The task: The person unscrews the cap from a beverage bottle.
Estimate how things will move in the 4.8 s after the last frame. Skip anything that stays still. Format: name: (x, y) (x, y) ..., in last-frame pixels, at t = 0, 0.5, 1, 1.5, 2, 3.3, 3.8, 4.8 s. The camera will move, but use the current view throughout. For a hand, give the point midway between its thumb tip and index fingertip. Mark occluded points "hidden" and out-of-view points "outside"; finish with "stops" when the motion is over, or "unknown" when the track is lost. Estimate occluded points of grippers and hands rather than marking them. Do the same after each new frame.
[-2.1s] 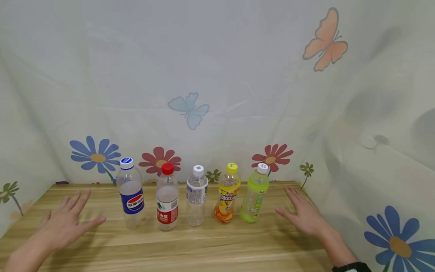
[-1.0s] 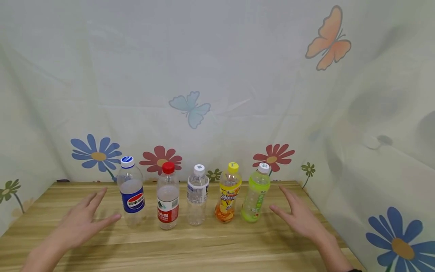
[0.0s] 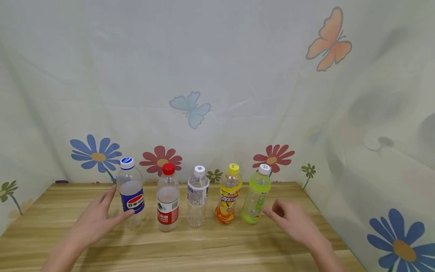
clear Pepsi bottle with blue label: (132, 196) (132, 196) (132, 196) (132, 196) (132, 197) (131, 207) (134, 211) (161, 231)
white and blue Pepsi cap: (126, 162) (126, 162) (126, 162) (126, 162) (127, 161) (151, 176) (161, 183) (200, 212)
left hand: (130, 195) (132, 193) (136, 189) (138, 187) (138, 187) (141, 203) (145, 208) (169, 230)
right hand: (268, 210) (257, 213) (249, 216) (240, 219) (230, 223) (227, 229) (225, 231) (218, 219)

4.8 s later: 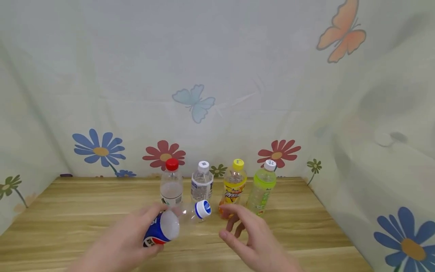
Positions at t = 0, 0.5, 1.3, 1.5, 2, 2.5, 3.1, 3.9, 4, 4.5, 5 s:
clear Pepsi bottle with blue label: (164, 227) (174, 238) (178, 232) (178, 229) (182, 218) (183, 214) (182, 213) (182, 218) stops
white and blue Pepsi cap: (204, 209) (217, 224) (219, 219) (219, 216) (219, 205) (217, 197) (217, 199) (217, 203) stops
left hand: (173, 227) (183, 236) (187, 232) (188, 227) (190, 219) (194, 214) (192, 213) (192, 217) stops
right hand: (222, 216) (222, 217) (220, 216) (219, 214) (219, 205) (218, 196) (218, 194) (218, 202) (218, 202) stops

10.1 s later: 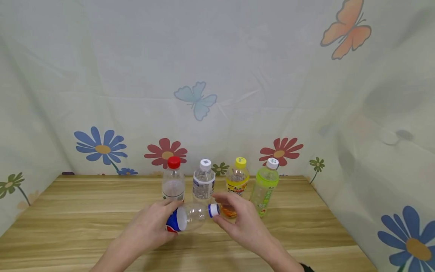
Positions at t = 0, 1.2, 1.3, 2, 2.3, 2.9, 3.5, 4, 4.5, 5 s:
clear Pepsi bottle with blue label: (178, 219) (178, 219) (178, 219) (178, 219) (178, 219) (178, 219) (175, 217) (171, 215) (165, 212) (161, 210)
white and blue Pepsi cap: (215, 210) (215, 210) (215, 210) (215, 209) (215, 209) (215, 209) (219, 205) (217, 210) (219, 223) (224, 232)
right hand: (216, 206) (217, 209) (217, 209) (216, 204) (216, 207) (216, 207) (220, 204) (219, 208) (219, 222) (224, 231)

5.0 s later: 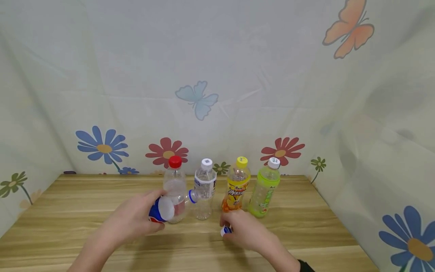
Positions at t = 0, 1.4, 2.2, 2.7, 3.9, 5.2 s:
clear Pepsi bottle with blue label: (162, 209) (151, 201) (143, 194) (140, 190) stops
white and blue Pepsi cap: (225, 231) (216, 239) stops
left hand: (173, 209) (163, 201) (155, 191) (152, 184) (149, 183) (143, 178)
right hand: (225, 230) (219, 239) (215, 239) (220, 224) (271, 163) (269, 172)

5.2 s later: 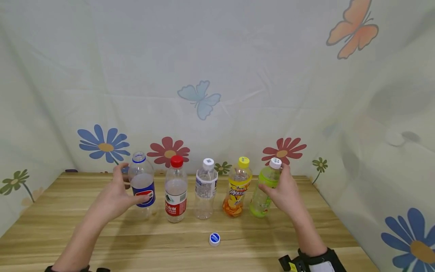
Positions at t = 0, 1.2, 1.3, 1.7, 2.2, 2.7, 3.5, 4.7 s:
green-label bottle with white cap: (266, 189) (271, 192) (270, 192) (265, 196) (250, 203) (238, 207) (223, 212) (204, 216)
left hand: (145, 177) (139, 204) (140, 205) (142, 209) (148, 209) (156, 212) (177, 216) (204, 218)
right hand: (271, 172) (273, 175) (272, 176) (265, 179) (250, 186) (240, 191) (229, 194) (215, 203)

